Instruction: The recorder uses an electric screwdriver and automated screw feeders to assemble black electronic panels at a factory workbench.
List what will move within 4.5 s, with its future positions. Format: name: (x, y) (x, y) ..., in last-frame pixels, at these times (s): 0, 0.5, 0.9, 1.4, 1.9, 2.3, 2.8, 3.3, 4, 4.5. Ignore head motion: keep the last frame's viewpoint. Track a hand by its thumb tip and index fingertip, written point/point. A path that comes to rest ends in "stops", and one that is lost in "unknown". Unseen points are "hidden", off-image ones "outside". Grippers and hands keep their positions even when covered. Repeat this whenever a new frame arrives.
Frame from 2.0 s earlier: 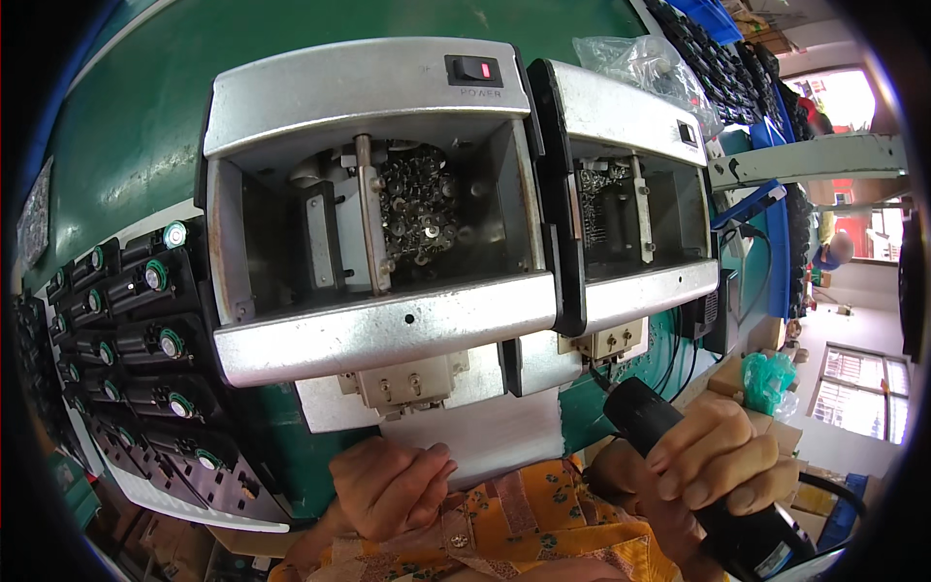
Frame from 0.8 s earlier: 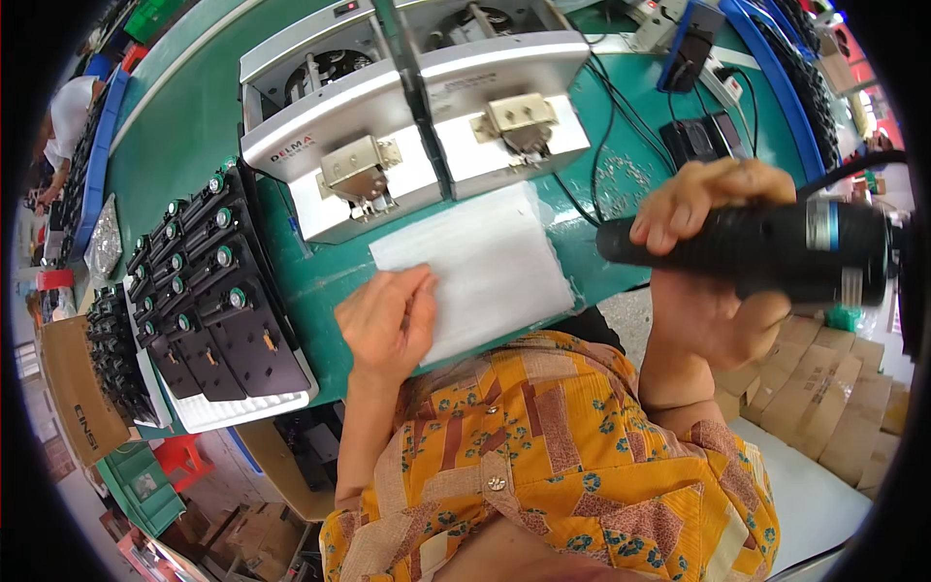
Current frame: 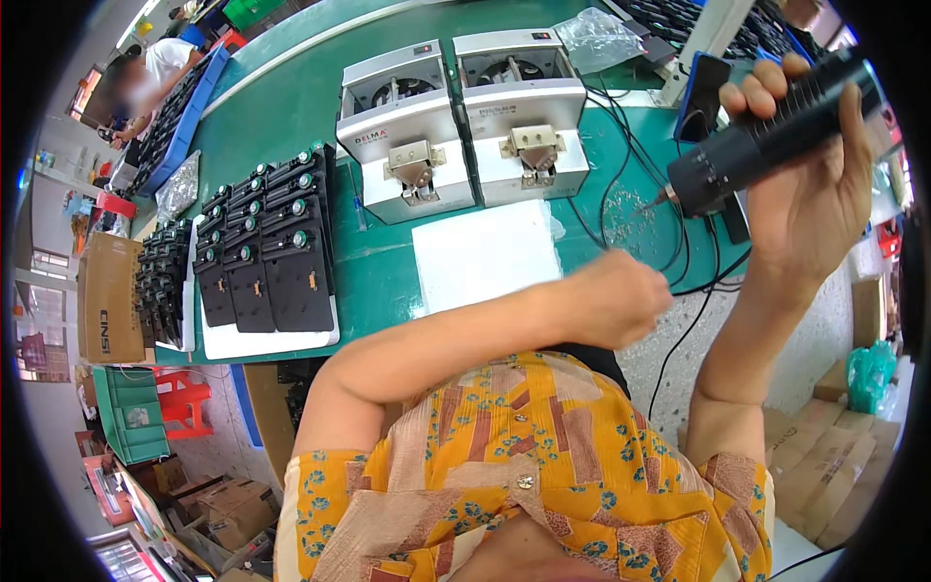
black electric screwdriver: (771, 134) outside (545, 15) (602, 56) (527, 17) (568, 34) (562, 11) (570, 25) (619, 40) (677, 152)
left hand: (641, 326)/(635, 310) (658, 321)/(653, 313) (665, 310)/(655, 302) (665, 300)/(652, 289) (663, 304)/(647, 293) (660, 303)/(644, 289) (659, 304)/(652, 293) (659, 301)/(651, 291) (659, 304)/(648, 295) (641, 329)/(643, 313)
right hand: (859, 123)/(794, 68) outside outside (637, 24)/(631, 9) (484, 6)/outside (555, 27)/(564, 1) (531, 16)/outside (544, 38)/(546, 6) (649, 8)/outside (721, 114)/(711, 82)

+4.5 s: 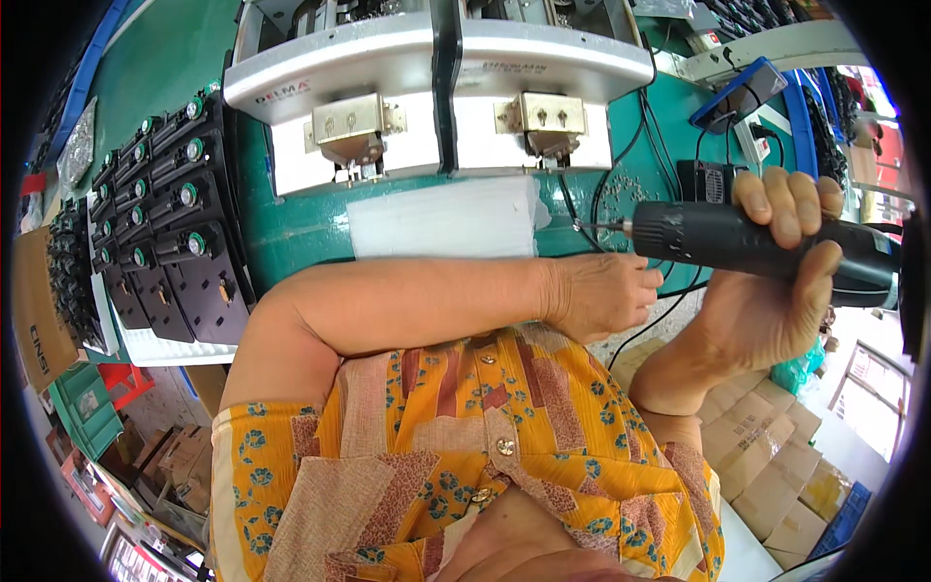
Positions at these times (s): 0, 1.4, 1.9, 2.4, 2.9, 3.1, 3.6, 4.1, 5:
black electric screwdriver: (764, 244) (772, 355) (767, 346) (746, 357) (738, 314) (719, 310) (713, 293) (677, 360) (703, 339)
left hand: (613, 330)/(620, 316) (586, 249)/(591, 241) (624, 195)/(627, 184) (583, 254)/(574, 251) (493, 290)/(497, 253) (469, 297)/(455, 236) (468, 296)/(452, 235) (473, 299)/(455, 242) (470, 297)/(451, 245)
right hand: (839, 268)/(840, 200) (794, 346)/(808, 330) (766, 325)/(789, 309) (738, 386)/(769, 311) (795, 395)/(807, 304) (767, 417)/(796, 318) (745, 394)/(778, 292) (659, 432)/(734, 321) (730, 405)/(775, 298)

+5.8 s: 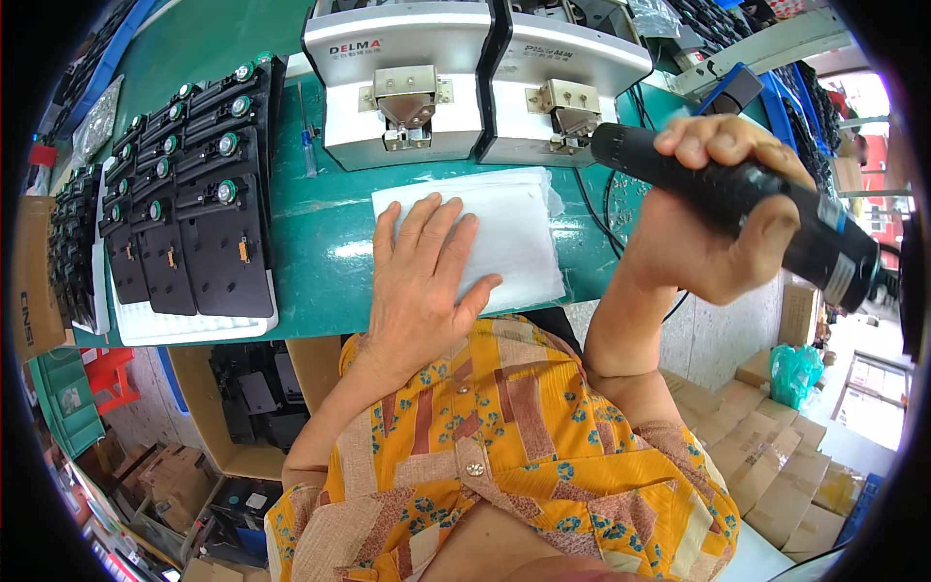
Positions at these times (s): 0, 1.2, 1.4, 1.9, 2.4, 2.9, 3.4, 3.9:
black electric screwdriver: (735, 196) (710, 117) (748, 238) (696, 266) (683, 285) (685, 292) (714, 294) (697, 271)
left hand: (482, 282)/(470, 226) (466, 273)/(454, 224) (472, 265)/(460, 218) (478, 270)/(465, 219) (472, 271)/(466, 219) (467, 283)/(454, 239) (459, 277)/(452, 256) (460, 279)/(451, 258)
right hand: (776, 222)/(780, 149) (657, 117)/(655, 89) (741, 206)/(732, 183) (695, 306)/(687, 213) (655, 330)/(647, 229) (651, 374)/(651, 258) (711, 387)/(709, 272) (706, 363)/(703, 257)

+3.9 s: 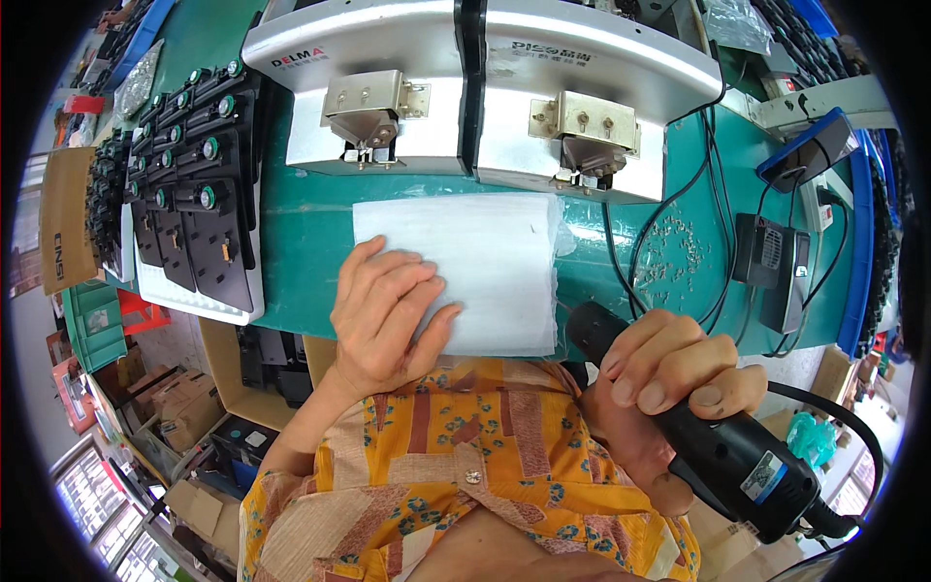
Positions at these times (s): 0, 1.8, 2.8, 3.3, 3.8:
black electric screwdriver: (691, 419) (747, 382) (700, 368) (686, 406) (682, 402)
left hand: (447, 309)/(437, 287) (478, 313)/(452, 225) (265, 327)/(269, 332) (253, 298)/(275, 271) (263, 297)/(286, 275)
right hand: (643, 528)/(706, 406) (793, 489)/(816, 360) (754, 452)/(756, 330) (729, 476)/(735, 356) (717, 471)/(729, 348)

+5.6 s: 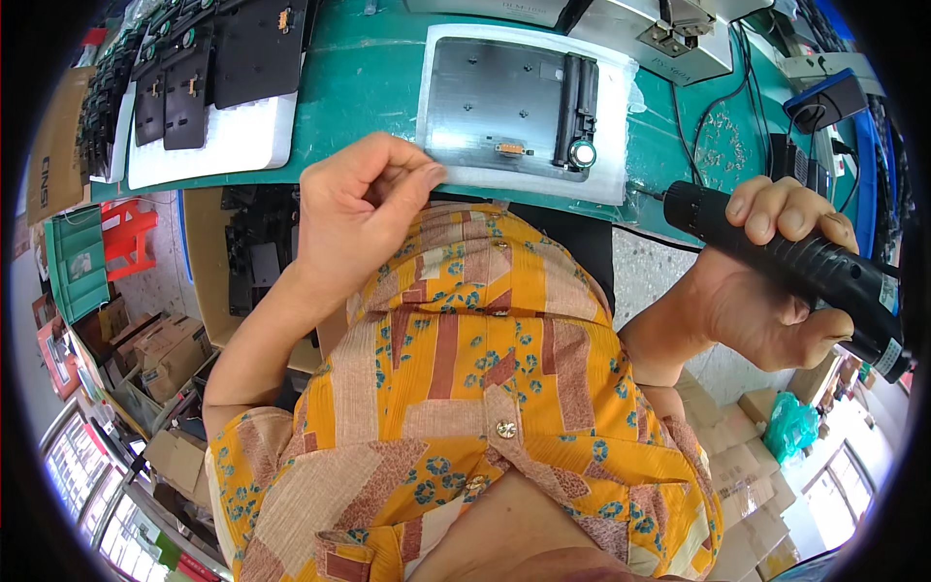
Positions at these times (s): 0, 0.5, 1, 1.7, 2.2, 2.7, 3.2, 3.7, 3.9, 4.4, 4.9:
black electric screwdriver: (786, 262) (767, 245) (791, 225) outside outside outside (779, 102) (766, 153) (768, 163) (738, 147) (729, 140)
left hand: (436, 173)/(423, 178) (480, 154)/(497, 140) (512, 177)/(525, 115) (534, 205)/(533, 75) (538, 206)/(533, 79) (536, 204)/(533, 79) (529, 219)/(552, 127) (555, 240)/(592, 172) (559, 241)/(595, 179) (561, 238)/(588, 175) (556, 230)/(590, 174)
right hand: (837, 370)/(841, 227) (829, 370)/(824, 211) (835, 357)/(832, 184) unknown

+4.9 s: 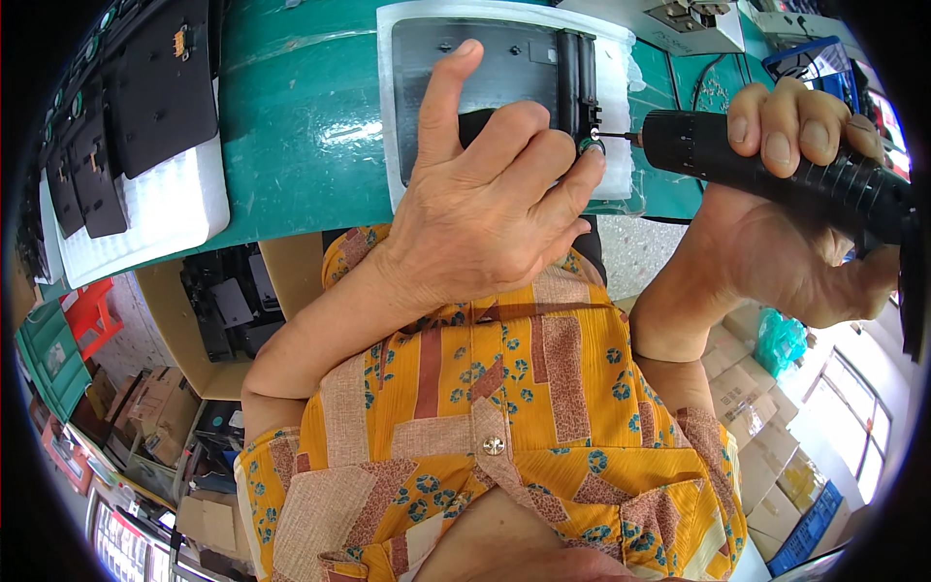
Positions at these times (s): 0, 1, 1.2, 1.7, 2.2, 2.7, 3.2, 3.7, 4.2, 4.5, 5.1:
black electric screwdriver: (778, 166) (808, 242) (824, 255) hidden hidden hidden hidden (800, 227) (781, 233) (780, 233) (766, 262)
left hand: (556, 231)/(595, 171) (571, 213)/(601, 180) (560, 199)/(586, 173) (573, 189)/(598, 168) (577, 197)/(603, 175) (589, 203)/(617, 180) (571, 199)/(612, 178) (533, 152)/(591, 148) (556, 127)/(595, 133) (563, 127)/(596, 127) (575, 131)/(605, 130)
right hand: (878, 397)/(893, 176) (835, 497)/(893, 214) (835, 428)/(848, 176) unknown

